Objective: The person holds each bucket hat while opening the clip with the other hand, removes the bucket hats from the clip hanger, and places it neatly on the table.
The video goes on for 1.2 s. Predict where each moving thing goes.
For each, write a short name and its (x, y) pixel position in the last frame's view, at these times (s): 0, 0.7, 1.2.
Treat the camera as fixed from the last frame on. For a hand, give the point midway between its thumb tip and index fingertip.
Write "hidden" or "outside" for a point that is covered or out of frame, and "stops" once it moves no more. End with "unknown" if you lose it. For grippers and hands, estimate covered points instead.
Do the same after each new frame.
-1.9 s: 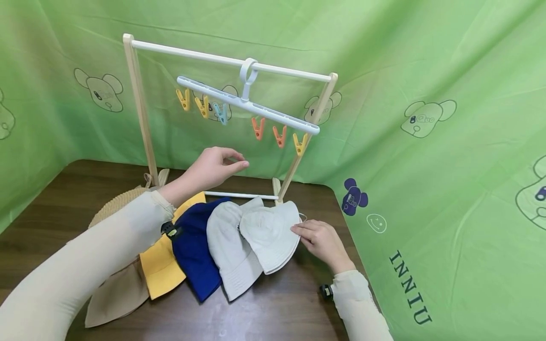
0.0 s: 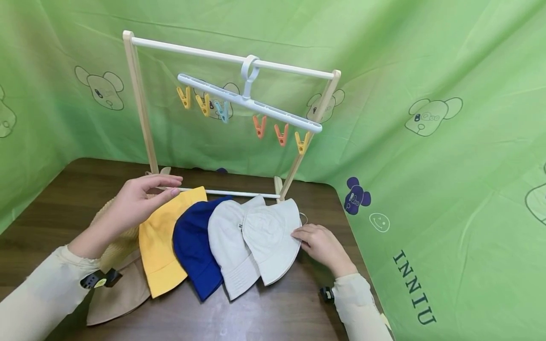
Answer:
left hand: (195, 189) (190, 204) (192, 208)

